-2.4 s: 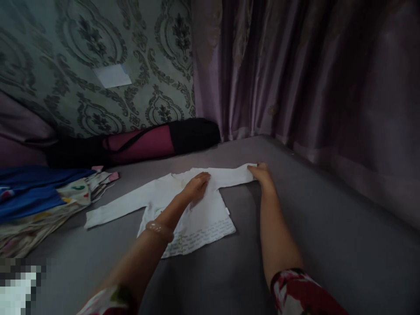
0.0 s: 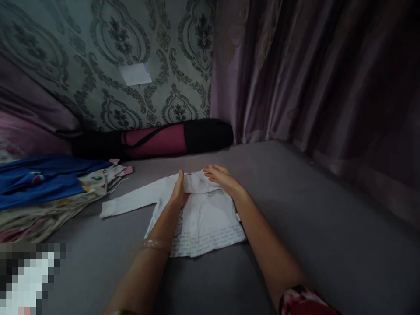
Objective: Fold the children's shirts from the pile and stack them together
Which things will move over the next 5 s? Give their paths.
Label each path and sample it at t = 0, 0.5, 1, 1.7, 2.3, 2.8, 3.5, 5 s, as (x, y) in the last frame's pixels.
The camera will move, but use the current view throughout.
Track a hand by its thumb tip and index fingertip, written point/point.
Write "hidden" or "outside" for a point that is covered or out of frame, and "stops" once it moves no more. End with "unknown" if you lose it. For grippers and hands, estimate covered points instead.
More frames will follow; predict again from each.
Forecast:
left hand: (183, 168)/(193, 173) (192, 176)/(188, 174) (187, 177)/(186, 176) (177, 193)/(177, 184) (176, 222)/(175, 209) (175, 223)/(175, 210) (176, 223)/(176, 210) (173, 225)/(173, 213)
right hand: (209, 165)/(207, 167) (233, 166)/(229, 165) (210, 181)/(214, 172) (211, 182)/(217, 172) (201, 182)/(205, 175) (185, 180)/(183, 178) (185, 178)/(183, 174) (200, 179)/(205, 171)

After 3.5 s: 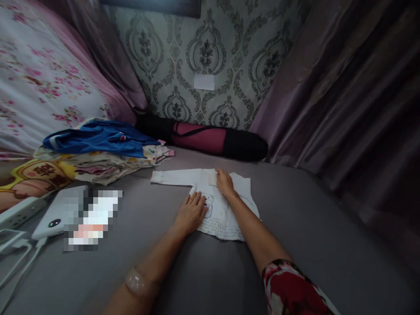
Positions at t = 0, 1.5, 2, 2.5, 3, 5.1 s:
left hand: (206, 208)/(206, 198) (204, 209)/(204, 199) (203, 209)/(203, 200) (202, 210)/(203, 200) (202, 209)/(203, 201) (180, 153)/(178, 154)
right hand: (219, 175)/(216, 171) (230, 181)/(234, 175) (234, 191)/(234, 183) (238, 218)/(236, 203) (248, 258)/(238, 235) (195, 173)/(201, 167)

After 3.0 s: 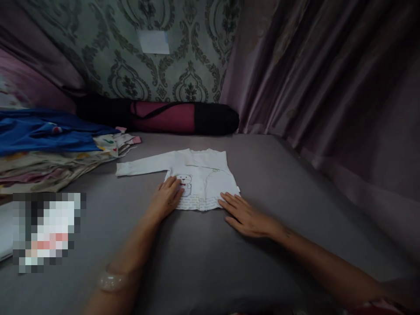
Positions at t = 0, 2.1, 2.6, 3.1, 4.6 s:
left hand: (182, 189)/(182, 182) (143, 137)/(141, 139) (171, 152)/(170, 148) unknown
right hand: (227, 218)/(218, 202) (167, 156)/(174, 149) (208, 145)/(198, 151) (208, 154)/(209, 145) (187, 159)/(188, 152)

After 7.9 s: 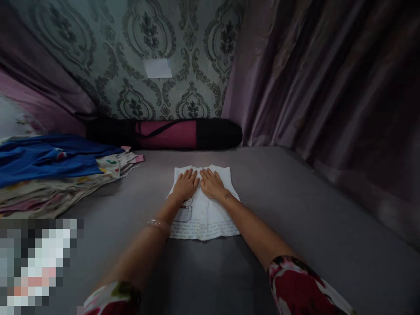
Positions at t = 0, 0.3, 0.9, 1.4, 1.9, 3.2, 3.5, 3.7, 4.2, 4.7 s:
white long-sleeved children's shirt: (203, 202) (203, 202) (203, 202) (203, 202) (203, 202) (203, 204) (202, 204) (202, 204) (202, 188) (203, 182)
left hand: (198, 180)/(196, 172) (192, 178)/(188, 171) (187, 185)/(184, 174) (197, 212)/(193, 198) (198, 255)/(201, 232) (163, 223)/(167, 215) (156, 227)/(167, 216) (161, 225)/(170, 218) (171, 188)/(174, 186) (175, 172)/(179, 171)
right hand: (202, 180)/(201, 172) (208, 177)/(209, 169) (216, 179)/(218, 171) (206, 205)/(208, 192) (201, 263)/(200, 233) (249, 233)/(236, 215) (247, 225)/(232, 218) (244, 223)/(232, 220) (233, 189)/(228, 185) (228, 174)/(224, 170)

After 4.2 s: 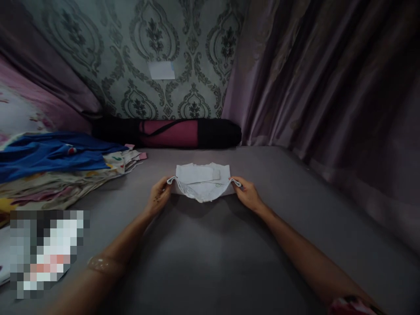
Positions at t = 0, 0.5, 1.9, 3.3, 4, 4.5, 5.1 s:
left hand: (175, 181)/(177, 181) (178, 168)/(181, 167) (202, 177)/(201, 170) (189, 176)/(190, 169) (197, 174)/(198, 170) (199, 173)/(199, 170) (202, 175)/(201, 169)
right hand: (233, 184)/(228, 180) (228, 170)/(224, 167) (204, 178)/(201, 169) (218, 174)/(214, 168) (201, 174)/(201, 167) (205, 175)/(201, 169) (204, 175)/(203, 168)

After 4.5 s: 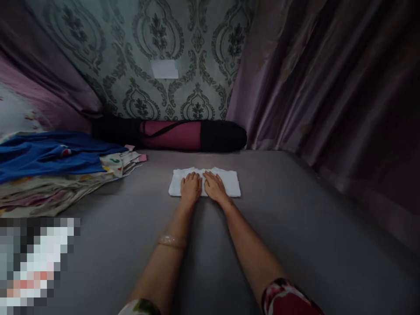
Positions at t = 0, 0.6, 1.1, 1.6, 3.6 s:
left hand: (201, 179)/(200, 175) (204, 181)/(202, 174) (198, 178)/(192, 173) (186, 176)/(179, 172) (170, 170)/(166, 171)
right hand: (207, 182)/(203, 174) (206, 182)/(205, 173) (211, 180)/(213, 171) (218, 177)/(224, 171) (192, 180)/(196, 171)

